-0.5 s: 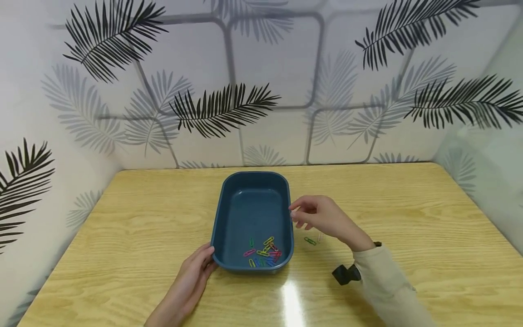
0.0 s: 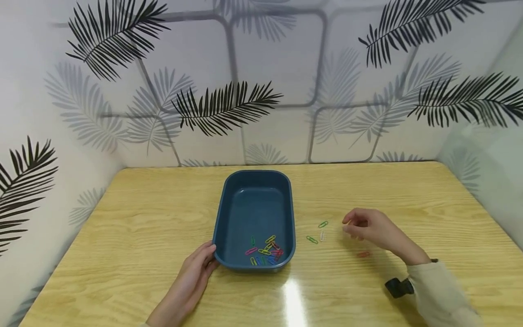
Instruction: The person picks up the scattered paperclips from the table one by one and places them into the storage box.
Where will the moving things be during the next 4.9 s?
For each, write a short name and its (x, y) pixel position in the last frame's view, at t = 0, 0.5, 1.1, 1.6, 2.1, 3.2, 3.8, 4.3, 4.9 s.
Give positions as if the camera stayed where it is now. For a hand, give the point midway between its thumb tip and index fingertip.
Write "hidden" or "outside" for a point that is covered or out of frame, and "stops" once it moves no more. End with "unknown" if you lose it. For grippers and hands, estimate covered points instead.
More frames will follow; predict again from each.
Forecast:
pink paperclip: (364, 254) (362, 257) (360, 253) (354, 244) (333, 220) (280, 216) (281, 222) (281, 239) (281, 239)
right hand: (337, 222) (354, 251) (352, 248) (345, 242) (326, 219) (280, 213) (280, 213) (307, 205) (347, 230)

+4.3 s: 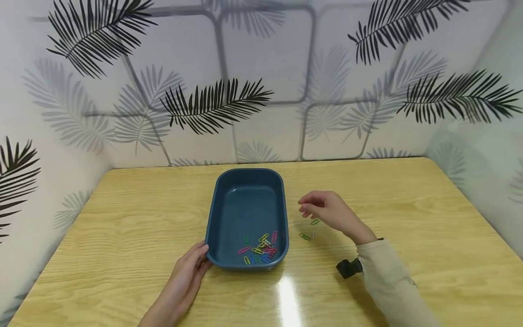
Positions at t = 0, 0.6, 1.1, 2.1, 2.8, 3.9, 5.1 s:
white paperclip: (347, 225) (350, 228) (350, 227) (318, 208) (272, 213) (256, 233) (256, 233)
right hand: (299, 203) (339, 226) (342, 225) (313, 203) (269, 206) (272, 197) (336, 215)

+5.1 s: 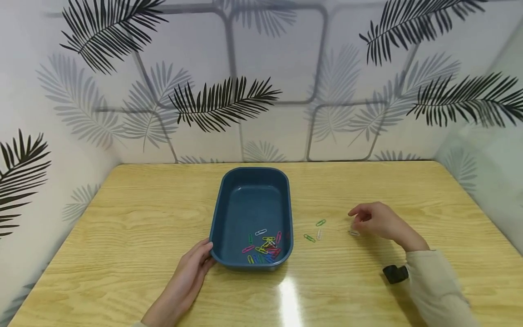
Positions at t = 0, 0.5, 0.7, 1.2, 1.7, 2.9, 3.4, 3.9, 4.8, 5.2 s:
white paperclip: (354, 233) (352, 233) (352, 233) (352, 235) (350, 236) (347, 233) (338, 223) (308, 213) (272, 227) (270, 259)
right hand: (343, 217) (346, 229) (346, 229) (347, 230) (345, 231) (338, 228) (333, 219) (303, 208) (272, 221) (274, 220)

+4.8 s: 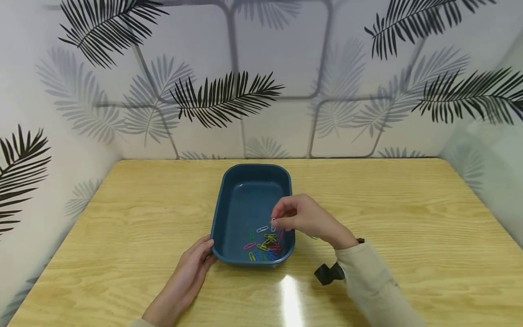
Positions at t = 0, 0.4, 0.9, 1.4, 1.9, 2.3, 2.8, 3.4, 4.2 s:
white paperclip: (273, 224) (271, 257) stops
green paperclip: (322, 220) (322, 220) (322, 220) (322, 220) (322, 221) (324, 221) (327, 210) (309, 207) (282, 228)
right hand: (274, 218) (275, 217) (284, 205) (314, 207) (318, 218) (320, 217) (322, 207) (307, 199) (281, 219)

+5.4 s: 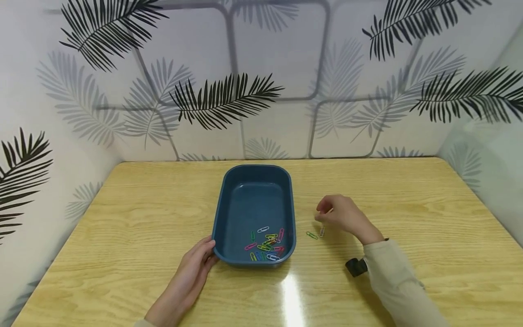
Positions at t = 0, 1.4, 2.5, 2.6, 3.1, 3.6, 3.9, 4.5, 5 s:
white paperclip: (322, 232) (311, 209) (269, 233) (269, 232) (263, 250) stops
green paperclip: (311, 235) (311, 235) (311, 235) (311, 235) (311, 235) (311, 235) (311, 235) (311, 233) (312, 224)
right hand: (313, 212) (308, 206) (272, 226) (272, 226) (277, 217) (299, 208) (305, 222) (308, 227) (312, 219)

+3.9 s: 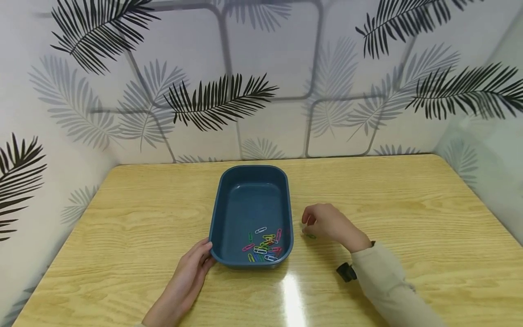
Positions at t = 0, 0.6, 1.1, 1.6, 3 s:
green paperclip: (309, 234) (308, 232) (310, 223) (319, 215) (279, 231)
right hand: (302, 221) (305, 227) (310, 218) (316, 209) (280, 222)

